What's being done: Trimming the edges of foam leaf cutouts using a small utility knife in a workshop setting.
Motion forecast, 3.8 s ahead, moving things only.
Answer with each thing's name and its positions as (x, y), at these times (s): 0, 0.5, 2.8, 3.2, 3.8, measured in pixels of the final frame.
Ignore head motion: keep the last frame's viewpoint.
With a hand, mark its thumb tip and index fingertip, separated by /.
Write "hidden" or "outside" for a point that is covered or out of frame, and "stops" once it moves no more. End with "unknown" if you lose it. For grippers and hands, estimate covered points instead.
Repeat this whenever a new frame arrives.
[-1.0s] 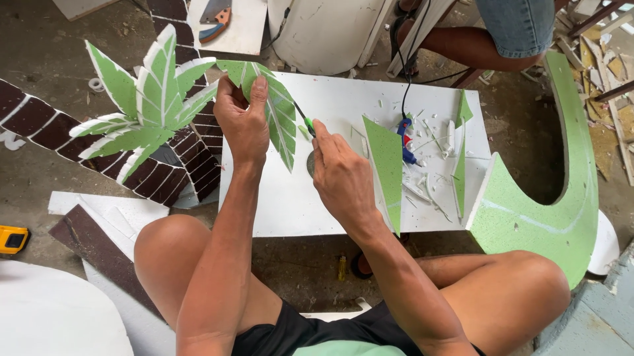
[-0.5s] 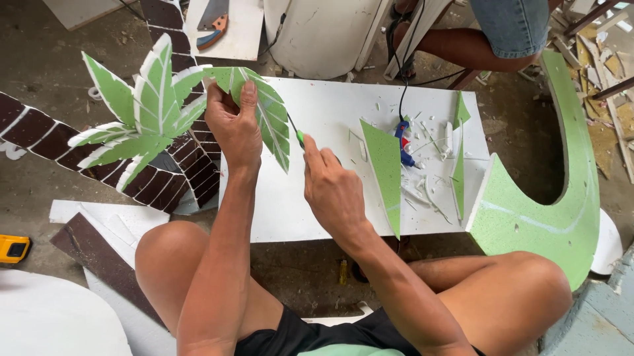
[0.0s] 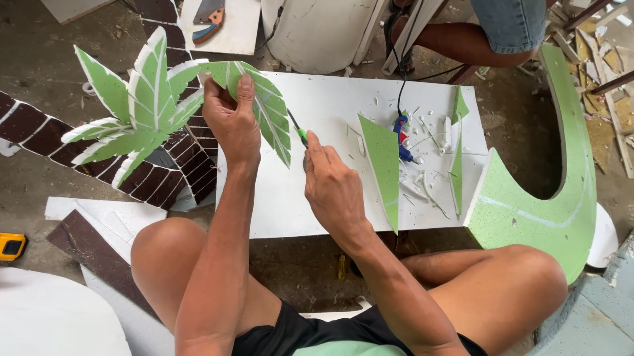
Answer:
green foam leaf with white veins: (263, 98) (257, 98) outside outside outside
green utility knife: (302, 134) (299, 154) (276, 193) stops
left hand: (247, 77)/(242, 75) (239, 77)/(231, 70) outside outside outside
right hand: (310, 152)/(308, 132) (310, 168)/(306, 147) unknown

